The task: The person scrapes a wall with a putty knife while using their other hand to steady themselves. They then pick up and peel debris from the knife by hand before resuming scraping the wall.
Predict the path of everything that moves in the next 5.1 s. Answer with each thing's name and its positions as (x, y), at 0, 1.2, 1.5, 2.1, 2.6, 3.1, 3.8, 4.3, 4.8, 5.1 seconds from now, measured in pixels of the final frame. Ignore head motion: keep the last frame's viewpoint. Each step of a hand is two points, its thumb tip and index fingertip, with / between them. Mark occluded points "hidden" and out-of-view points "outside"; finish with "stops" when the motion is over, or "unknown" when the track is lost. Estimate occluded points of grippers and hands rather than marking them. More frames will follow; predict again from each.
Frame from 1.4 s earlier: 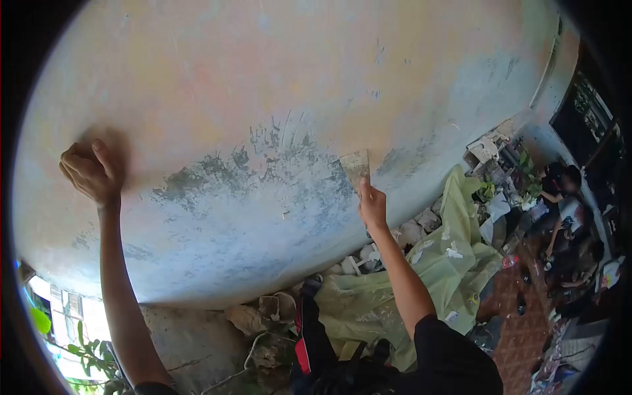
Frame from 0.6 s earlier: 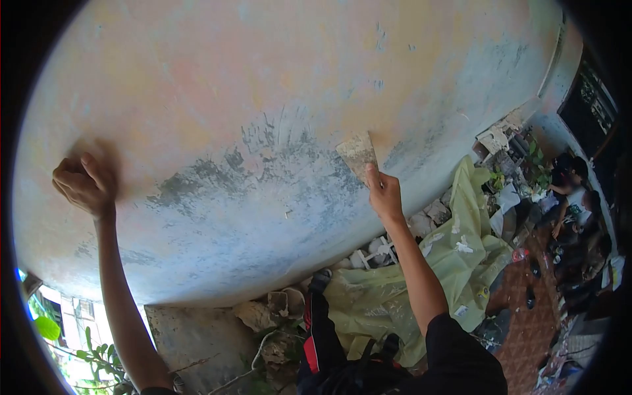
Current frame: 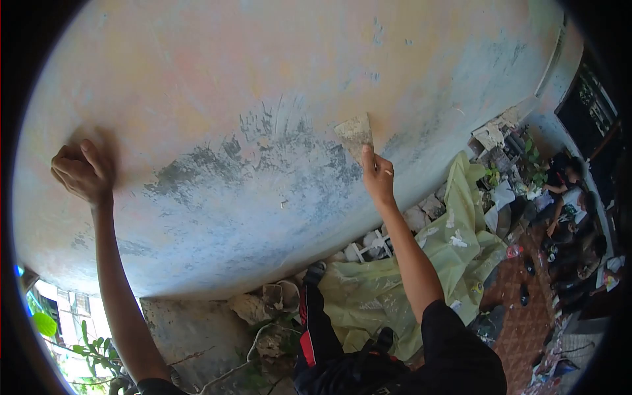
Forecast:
putty knife with black handle: (363, 154) (348, 135) (344, 130) (340, 125) (338, 276) (326, 221) (282, 161) (275, 152) stops
right hand: (361, 143)/(358, 153) (349, 133)/(340, 150) (344, 134)/(336, 151) (339, 124)/(336, 142) (337, 274)/(335, 278) (327, 221)/(327, 237) (281, 158)/(300, 188) (273, 151)/(288, 179) (276, 144)/(289, 178) (275, 144)/(292, 178)

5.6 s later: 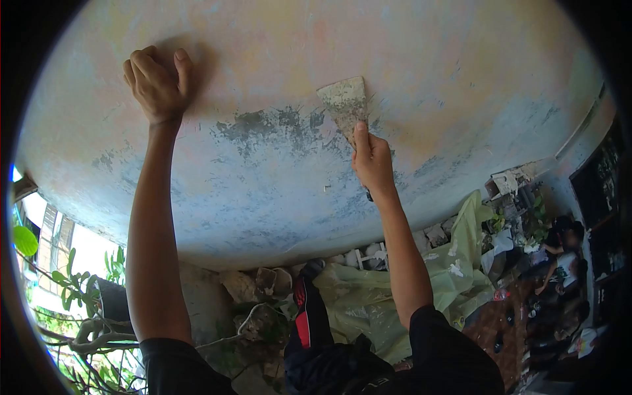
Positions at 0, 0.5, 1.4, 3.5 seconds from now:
left hand: (184, 49)/(159, 53) (186, 47)/(157, 54) (186, 46)/(155, 52) (282, 197)/(270, 199)
right hand: (360, 127)/(361, 159) (363, 122)/(363, 154) (362, 114)/(361, 148) (434, 336)/(431, 340)

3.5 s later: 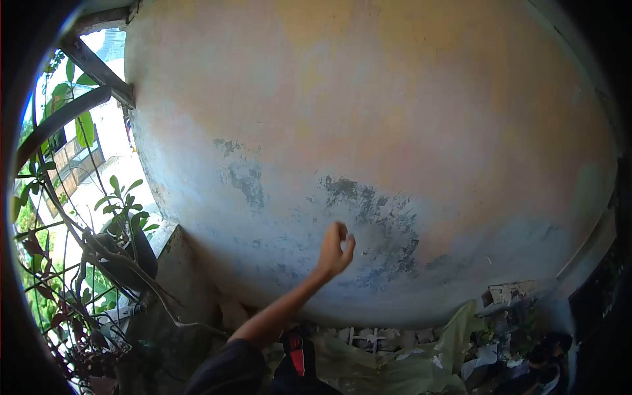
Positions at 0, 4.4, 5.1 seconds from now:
putty knife with black handle: hidden (324, 111) (393, 71)
left hand: (351, 236)/(343, 234) (326, 113)/(333, 134) (341, 58)/(325, 25)
right hand: (410, 394)/outside (406, 375)/(389, 384) (387, 68)/(382, 75)

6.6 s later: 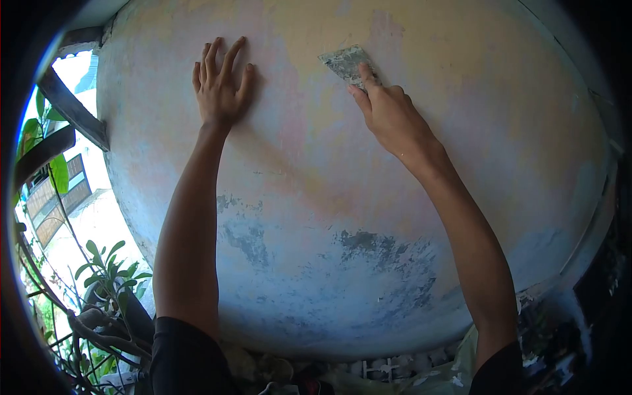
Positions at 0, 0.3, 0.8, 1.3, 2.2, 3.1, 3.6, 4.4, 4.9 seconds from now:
putty knife with black handle: (368, 87) (367, 76) (372, 101) (365, 94) (360, 115) (390, 114) (389, 109) (383, 108) (388, 91)
right hand: (356, 91)/(369, 74) (355, 81)/(368, 72) (357, 102)/(372, 82) (354, 106)/(368, 87) (360, 118)/(367, 94) (387, 92)/(377, 112) (386, 82)/(386, 94) (380, 80)/(377, 88) (378, 64)/(381, 72)

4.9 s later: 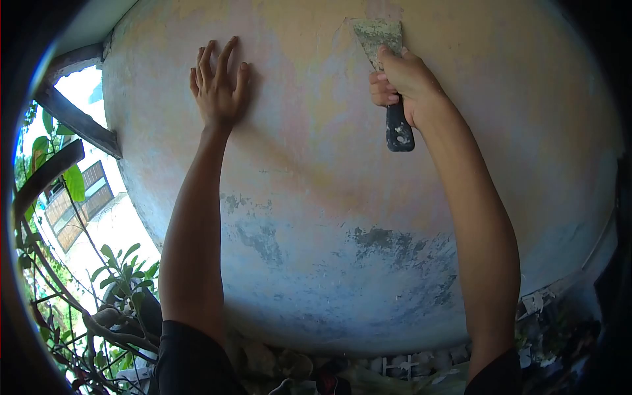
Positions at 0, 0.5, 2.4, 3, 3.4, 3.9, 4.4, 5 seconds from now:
putty knife with black handle: (391, 77) (387, 76) hidden hidden hidden (521, 368) (464, 249) (474, 127)

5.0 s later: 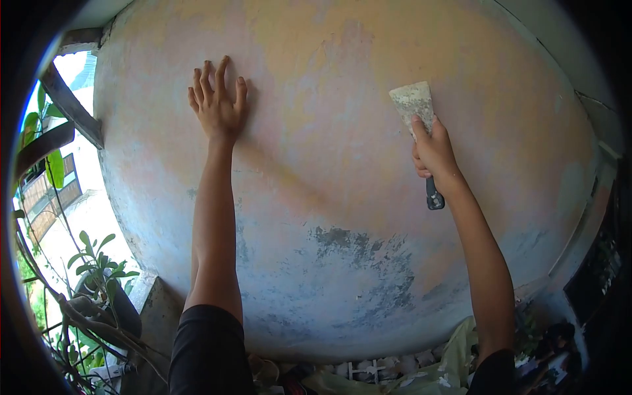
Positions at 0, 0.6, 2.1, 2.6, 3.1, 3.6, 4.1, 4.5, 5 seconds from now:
putty knife with black handle: (424, 138) (376, 91) (357, 84) (358, 75) (359, 70) (355, 64) (353, 59) (354, 279) (333, 356)
right hand: (414, 117)/(418, 129) (363, 66)/(371, 77) (347, 56)/(353, 68) (343, 52)/(349, 59) (345, 49)/(351, 52) (342, 44)/(348, 48) (338, 41)/(344, 47) (353, 271)/(352, 283) (328, 348)/(327, 354)

